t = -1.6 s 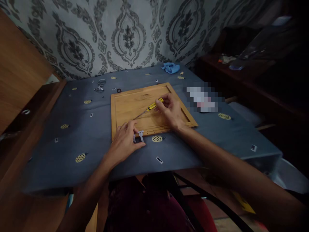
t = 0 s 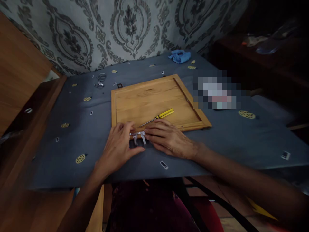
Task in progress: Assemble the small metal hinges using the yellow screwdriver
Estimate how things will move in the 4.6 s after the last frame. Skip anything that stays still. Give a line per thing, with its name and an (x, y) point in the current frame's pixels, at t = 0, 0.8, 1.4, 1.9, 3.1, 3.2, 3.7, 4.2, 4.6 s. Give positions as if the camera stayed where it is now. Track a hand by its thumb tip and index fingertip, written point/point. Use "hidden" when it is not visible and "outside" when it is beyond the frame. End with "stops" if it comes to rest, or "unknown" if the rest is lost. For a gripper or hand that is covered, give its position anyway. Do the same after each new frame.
left hand: (141, 147)/(137, 126) (145, 145)/(143, 126) (142, 145)/(142, 126) (143, 146)/(141, 128) (143, 145)/(142, 129) (144, 145)/(142, 128) (145, 144)/(143, 127) (143, 148)/(139, 127) (98, 116)/(100, 114)
right hand: (150, 141)/(143, 139) (151, 139)/(145, 140) (152, 137)/(146, 138) (152, 138)/(146, 138) (152, 140)/(146, 142) (151, 140)/(146, 141) (150, 141)/(146, 142) (151, 144)/(144, 144) (158, 140)/(144, 146)

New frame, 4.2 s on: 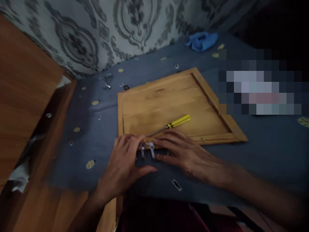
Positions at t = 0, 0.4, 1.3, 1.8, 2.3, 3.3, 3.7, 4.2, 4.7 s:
left hand: (150, 162)/(146, 139) (105, 122)/(107, 120) (112, 100)/(108, 96) (111, 107)/(109, 102) (104, 115)/(103, 111) (105, 125)/(111, 118) (106, 132)/(111, 131) (108, 133)/(111, 131) (109, 132)/(113, 135)
right hand: (160, 159)/(152, 158) (168, 155)/(152, 161) (166, 153)/(153, 157) (168, 152)/(153, 158) (167, 153)/(153, 159) (166, 153)/(153, 159) (167, 152)/(153, 158) (166, 152)/(153, 158) (165, 153)/(152, 158)

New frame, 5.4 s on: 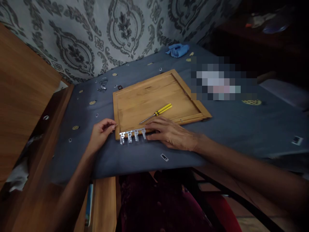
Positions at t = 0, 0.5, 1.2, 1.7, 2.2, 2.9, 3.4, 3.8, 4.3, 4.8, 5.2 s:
small metal screw: (117, 125) (139, 124) (145, 127) (145, 127) (145, 127) (144, 129) hidden hidden hidden hidden hidden
left hand: (116, 126)/(116, 125) (136, 128)/(138, 125) (143, 130)/(147, 127) (144, 130)/(147, 127) (144, 130)/(147, 127) (144, 128)/(144, 125) (145, 140)/(142, 126) (144, 138)/(141, 126) (144, 138)/(142, 123) (146, 141)/(141, 121) (140, 141)/(131, 117)
right hand: (156, 134)/(146, 139) (154, 136)/(145, 140) (154, 138)/(144, 140) (154, 139)/(145, 140) (154, 139)/(145, 140) (155, 139)/(144, 140) (155, 141)/(144, 140) (155, 140)/(145, 140) (155, 138)/(145, 140) stops

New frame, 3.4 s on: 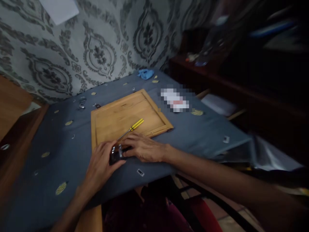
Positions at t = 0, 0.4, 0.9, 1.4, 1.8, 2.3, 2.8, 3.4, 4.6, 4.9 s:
yellow and black screwdriver: (131, 129) (131, 129) (131, 129) (131, 129) (131, 129) (131, 129) (131, 129) (131, 129) (132, 124) (131, 115)
left hand: (122, 156)/(118, 142) (121, 154)/(118, 141) (122, 153)/(118, 139) (123, 157)/(117, 137) (117, 158)/(106, 134) (120, 159)/(113, 138) (124, 155)/(117, 137) (121, 154)/(116, 139) (122, 155)/(116, 143) (122, 155)/(116, 142)
right hand: (131, 156)/(121, 156) (131, 154)/(123, 156) (131, 153)/(123, 156) (129, 152)/(122, 156) (129, 151)/(122, 156) (129, 151)/(122, 157) (128, 152)/(121, 157) (131, 153)/(123, 156) (139, 125)/(135, 124) (118, 100)/(126, 101)

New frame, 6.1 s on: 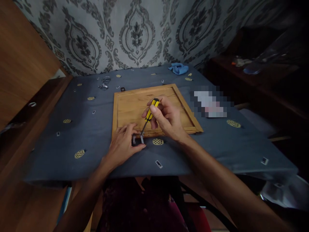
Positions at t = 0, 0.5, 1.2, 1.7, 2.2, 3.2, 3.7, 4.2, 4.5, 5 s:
right hand: (149, 107)/(150, 107) (145, 111)/(148, 110) (147, 113)/(142, 114) (144, 122)/(149, 116) (145, 124)/(150, 119) (147, 118)/(145, 115) (145, 118)/(148, 120) (145, 120)/(150, 116) (143, 123)/(154, 120) (144, 114)/(157, 114)

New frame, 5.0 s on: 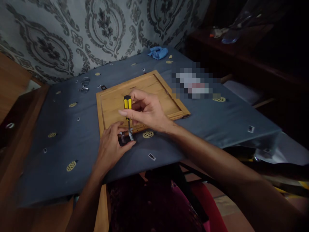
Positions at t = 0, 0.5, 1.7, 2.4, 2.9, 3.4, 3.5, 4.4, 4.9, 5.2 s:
yellow and black screwdriver: (128, 112) (127, 113) (127, 112) (125, 116) (125, 115) (124, 116) (123, 117) (127, 112) (124, 115) (123, 116)
right hand: (114, 114)/(133, 109) (114, 119)/(131, 111) (116, 116)/(128, 110) (114, 121)/(127, 113) (115, 116)/(122, 114) (114, 123)/(127, 114) (113, 123)/(125, 116) (116, 114)/(128, 113) (117, 115)/(123, 115) (115, 123)/(125, 115)

